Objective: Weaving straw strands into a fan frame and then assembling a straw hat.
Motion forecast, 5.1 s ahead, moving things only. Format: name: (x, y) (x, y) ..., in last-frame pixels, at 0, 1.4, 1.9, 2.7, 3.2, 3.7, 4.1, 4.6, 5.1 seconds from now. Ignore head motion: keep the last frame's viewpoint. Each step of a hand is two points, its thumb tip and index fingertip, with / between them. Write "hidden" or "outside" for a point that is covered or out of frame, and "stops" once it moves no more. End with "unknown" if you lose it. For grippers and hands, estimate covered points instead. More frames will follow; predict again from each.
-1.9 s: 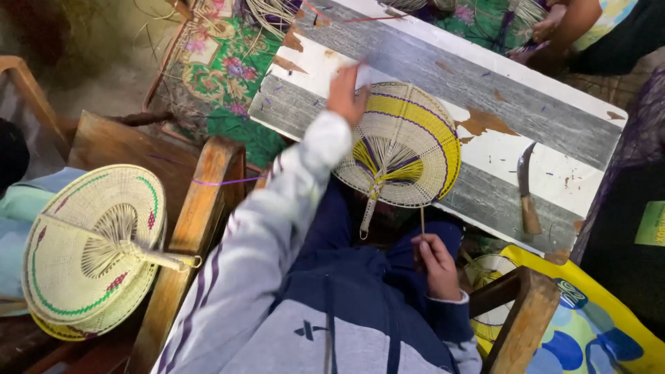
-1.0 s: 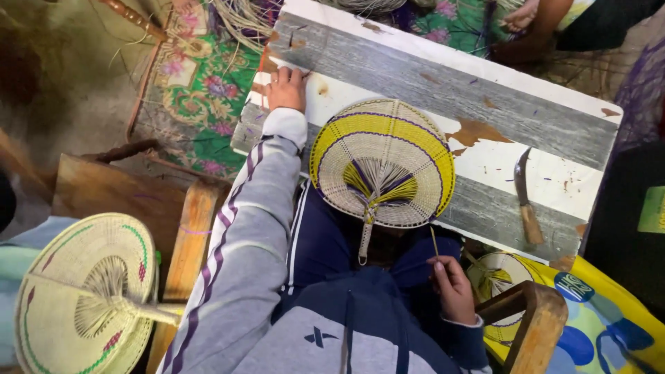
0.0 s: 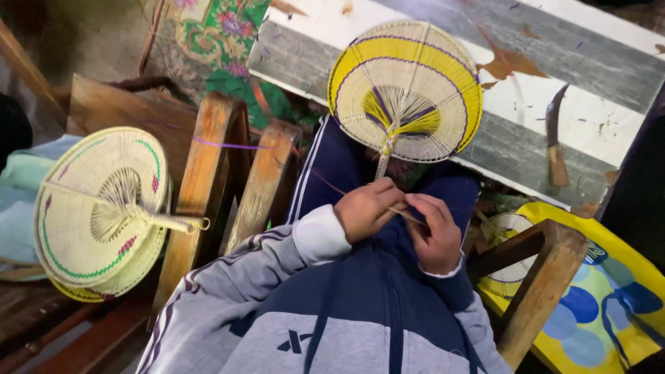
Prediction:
long red straw strand: (400, 211) (359, 170) (402, 185) (402, 187) (402, 180) (439, 166) (428, 188) (438, 180) (424, 200)
thin wooden stick tool: (409, 216) hidden (398, 192) (401, 181) hidden hidden hidden hidden (465, 153)
left hand: (404, 206)/(405, 202) (345, 175)/(346, 177) (392, 185)/(397, 192) (400, 190)/(400, 195) (391, 188)/(392, 193) (386, 181)/(381, 144) (416, 198)/(406, 201) (403, 195)/(399, 165) (411, 210)/(400, 213)

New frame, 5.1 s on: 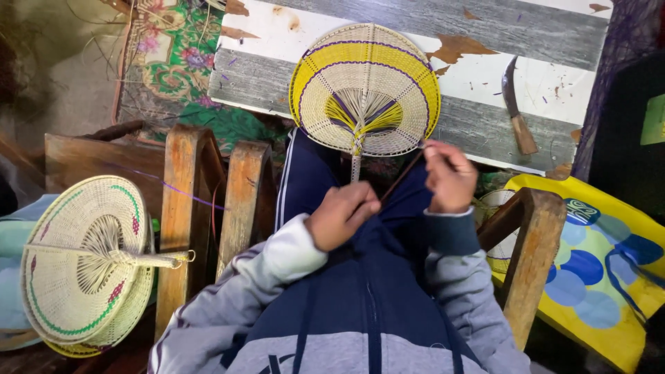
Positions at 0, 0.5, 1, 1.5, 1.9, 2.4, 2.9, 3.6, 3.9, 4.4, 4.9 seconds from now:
long red straw strand: (391, 190) (372, 189) (381, 197) (387, 209) (370, 216) (313, 234) (331, 194) (314, 174) (378, 225) (404, 234) (390, 243)
thin wooden stick tool: (426, 138) (413, 156) (400, 175) (387, 195) (449, 209) (429, 218) (354, 249) (380, 229) (392, 220) (426, 217) (440, 204)
left hand: (382, 202)/(373, 207) (368, 199)/(369, 195) (354, 204)/(355, 198) (382, 218)/(381, 217) (353, 216)/(350, 211) (292, 183)/(296, 181) (338, 218)/(339, 215) (320, 199)/(316, 195) (378, 233)/(376, 228) (383, 265)/(387, 247) (374, 241)/(377, 239)
right hand: (427, 149)/(430, 143) (436, 166)/(436, 155) (489, 192)/(485, 196) (396, 207)/(393, 205) (451, 226)/(455, 230) (428, 245)/(422, 232) (351, 277)/(349, 268) (441, 259)/(457, 259) (392, 246)/(388, 222) (429, 236)/(430, 228) (442, 229)/(439, 215)

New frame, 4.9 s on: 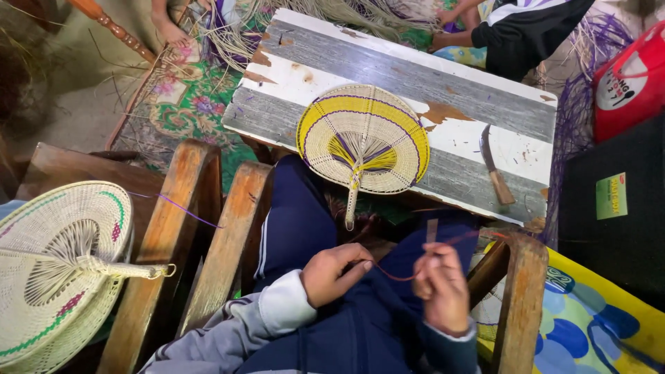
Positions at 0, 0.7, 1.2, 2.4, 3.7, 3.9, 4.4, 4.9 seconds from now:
long red straw strand: (382, 271) (383, 262) (410, 288) (403, 268) (374, 271) (360, 260) (316, 257) (327, 255)
thin wooden stick tool: (430, 237) (381, 272) (377, 273) (368, 264) (483, 238) (432, 240) (386, 262) (434, 236)
left hand: (368, 265)/(371, 265) (365, 268)/(366, 271) (383, 296)/(385, 291) (370, 282)/(365, 279) (325, 290)/(321, 280) (331, 267)/(320, 219) (387, 274)/(378, 270) (380, 267)/(376, 269)
right hand: (433, 260)/(429, 248) (393, 290)/(385, 256) (395, 296)/(389, 279) (376, 275)/(377, 268) (480, 251)/(484, 248) (434, 257)/(437, 249) (391, 269)/(392, 262) (430, 256)/(437, 251)

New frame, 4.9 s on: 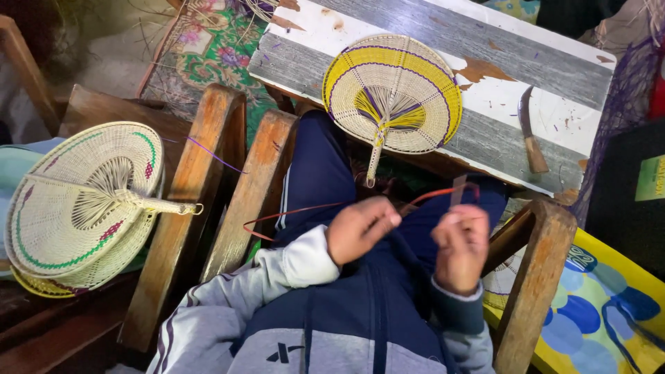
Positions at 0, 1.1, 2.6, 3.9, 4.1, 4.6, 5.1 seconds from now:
long red straw strand: (348, 206) (346, 209) (374, 201) (410, 204) (411, 204) (403, 215) (361, 205)
thin wooden stick tool: (457, 195) (390, 213) (466, 180) (423, 169) (446, 162) (501, 123) hidden
left hand: (400, 219)/(395, 222) (396, 225)/(388, 228) (352, 217)/(352, 207) (401, 215)/(399, 211) (398, 218)/(398, 217) (386, 229)/(380, 235) (348, 222)/(351, 228)
right hand: (451, 215)/(459, 210) (398, 228)/(399, 220) (459, 195)/(468, 195) (425, 181)/(429, 180) (445, 167)/(448, 169) (497, 140)/(503, 142) (526, 154)/(533, 152)

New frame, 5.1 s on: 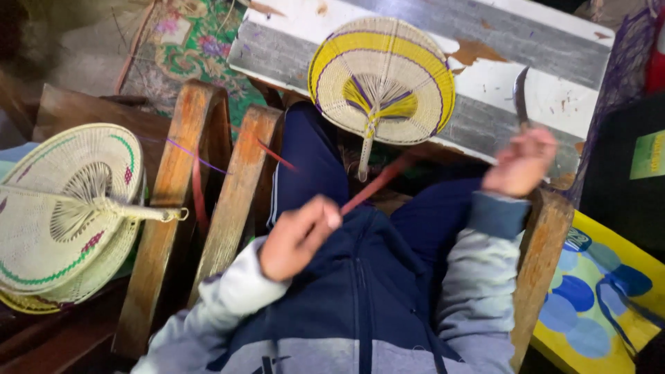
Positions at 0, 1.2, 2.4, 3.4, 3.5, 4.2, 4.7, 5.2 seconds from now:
long red straw strand: (348, 206) (310, 210) (333, 188) (306, 200) (308, 200) (306, 195) (285, 155) (305, 209)
thin wooden stick tool: hidden (355, 194) (437, 199) (378, 193) (378, 195) (405, 195) (553, 280) (375, 212)
left hand: (336, 224)/(339, 229) (366, 197)/(358, 198) (334, 188)/(328, 186) (377, 200)/(373, 198) (376, 201)/(372, 200) (370, 198)/(363, 196) (285, 160)/(284, 161) (367, 206)/(368, 203)
right hand: (519, 139)/(526, 138) (366, 201)/(364, 196) (440, 214)/(443, 234) (385, 204)/(377, 218) (387, 199)/(377, 221) (411, 204)/(415, 230) (647, 290)/(633, 313) (383, 222)/(379, 198)

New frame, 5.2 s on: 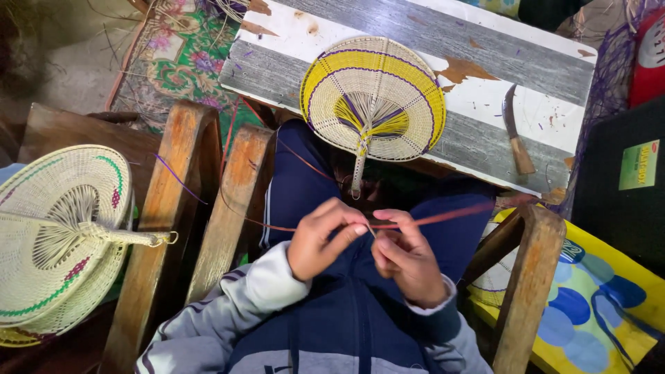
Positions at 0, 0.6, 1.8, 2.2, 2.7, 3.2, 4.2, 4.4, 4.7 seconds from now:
long red straw strand: (301, 230) (303, 236) (306, 263) (346, 227) (351, 228) (339, 214) (311, 150) (337, 166) (376, 183)
thin wooden stick tool: (372, 232) (368, 216) (543, 169) (357, 209) (393, 211) (428, 213) (449, 192) hidden hidden
left hand: (364, 227)/(366, 223) (372, 225)/(366, 225) (298, 267)/(296, 268) (358, 229)/(355, 225) (368, 228)/(365, 226) (352, 216)/(350, 213) (315, 166)/(326, 165) (359, 211)/(371, 208) (384, 233)/(386, 226)
right hand: (381, 241)/(376, 217) (376, 231)/(372, 215) (521, 184)/(536, 170) (372, 221)/(361, 212) (380, 220)/(371, 225) (429, 226)/(425, 241) (449, 207)/(439, 216) (406, 210)/(390, 212) (402, 213)/(377, 221)

